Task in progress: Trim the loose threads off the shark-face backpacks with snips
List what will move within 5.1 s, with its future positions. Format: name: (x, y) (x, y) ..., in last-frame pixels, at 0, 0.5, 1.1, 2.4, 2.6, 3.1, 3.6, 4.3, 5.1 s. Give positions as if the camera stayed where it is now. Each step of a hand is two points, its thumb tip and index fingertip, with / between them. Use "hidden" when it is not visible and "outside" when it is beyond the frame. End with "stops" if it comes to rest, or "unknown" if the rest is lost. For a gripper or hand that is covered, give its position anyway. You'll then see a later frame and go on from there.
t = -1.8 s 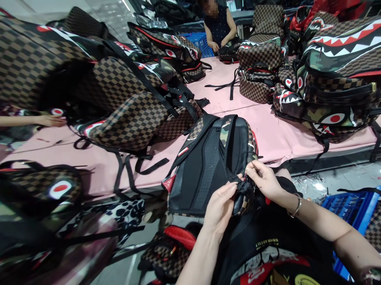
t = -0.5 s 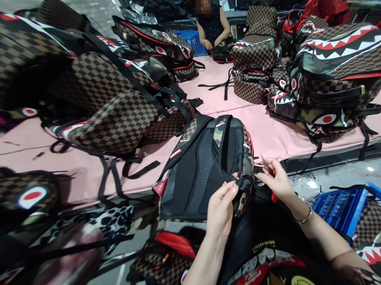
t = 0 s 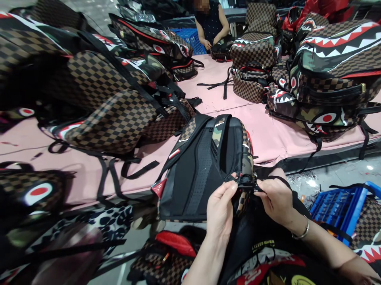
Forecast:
red-handled thread snips: (257, 188) (251, 184) (260, 181) (259, 177) (259, 177) (258, 183) (263, 175) (272, 178) (256, 190)
left hand: (237, 184)/(238, 181) (239, 184)/(240, 180) (240, 184)/(241, 183) (240, 185)/(242, 182) (239, 185)/(242, 181) (234, 186)/(240, 182) (246, 186)/(246, 183) (243, 183)/(242, 179) (240, 182)/(240, 178)
right hand: (258, 192)/(254, 185) (257, 186)/(255, 183) (259, 183)/(256, 178) (260, 180)/(257, 178) (261, 181)/(259, 177) (247, 188)/(248, 175) (250, 174)/(253, 181) (267, 180)/(266, 174) (255, 193)/(253, 186)

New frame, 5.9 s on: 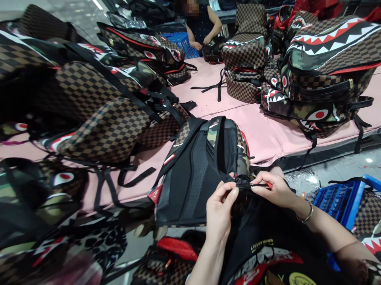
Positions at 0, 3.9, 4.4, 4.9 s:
red-handled thread snips: (262, 185) hidden (248, 169) (248, 164)
checkered shark-face backpack: (202, 170) (185, 183) (215, 140) (215, 139)
left hand: (239, 189)/(237, 186) (220, 141)/(224, 142) (234, 143)/(233, 146) (232, 145)/(231, 148)

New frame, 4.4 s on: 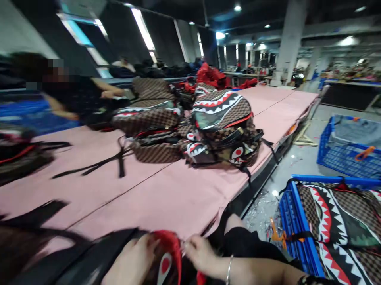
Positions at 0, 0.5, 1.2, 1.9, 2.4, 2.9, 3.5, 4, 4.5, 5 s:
red-handled thread snips: (192, 260) (191, 251) (185, 252) (183, 250) (209, 261) (216, 240) (170, 279) outside outside outside
checkered shark-face backpack: (113, 261) (114, 258) outside outside outside hidden hidden hidden hidden hidden
left hand: (157, 238)/(157, 242) (152, 245)/(153, 249) (155, 251)/(155, 257) (156, 249)/(162, 256) outside/(86, 274) unknown
right hand: (185, 244)/(184, 251) (183, 250)/(183, 245) (178, 259)/(178, 256) (176, 258)/(176, 256) (197, 251)/(198, 252) (210, 231)/(208, 231) (152, 270)/(156, 244) outside unknown

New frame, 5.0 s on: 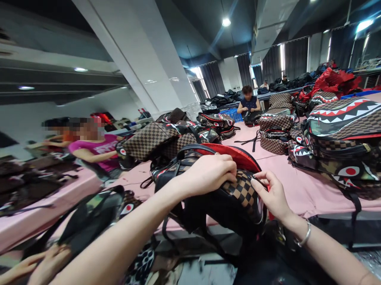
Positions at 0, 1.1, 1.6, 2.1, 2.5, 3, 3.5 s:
red-handled thread snips: (263, 185) (240, 192) (258, 151) (226, 155) (224, 154) (214, 155) (230, 126)
checkered shark-face backpack: (214, 196) (217, 197) (218, 188) (211, 194) (213, 196) (213, 196) (217, 192)
left hand: (232, 174)/(230, 180) (177, 147)/(190, 155) (179, 177)/(179, 166) (199, 166)/(201, 161) (197, 159)/(201, 165) (195, 159)/(199, 166) (181, 162)/(192, 169)
right hand: (252, 181)/(254, 180) (237, 200)/(240, 181) (248, 147)/(251, 145) (219, 160)/(222, 156) (215, 160)/(218, 158) (209, 161)/(213, 156) (224, 129)/(231, 132)

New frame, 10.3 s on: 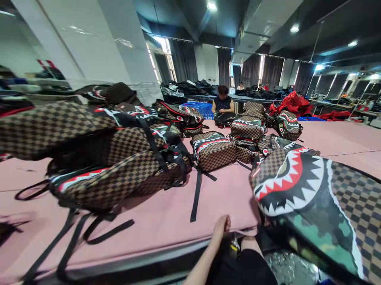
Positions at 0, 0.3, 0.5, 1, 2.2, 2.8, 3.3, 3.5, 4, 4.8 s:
red-handled thread snips: hidden hidden hidden hidden hidden hidden hidden outside outside (281, 259)
checkered shark-face backpack: hidden hidden (295, 246) (214, 234) (227, 216) (230, 214) (230, 218) (230, 218) (226, 220) (226, 219)

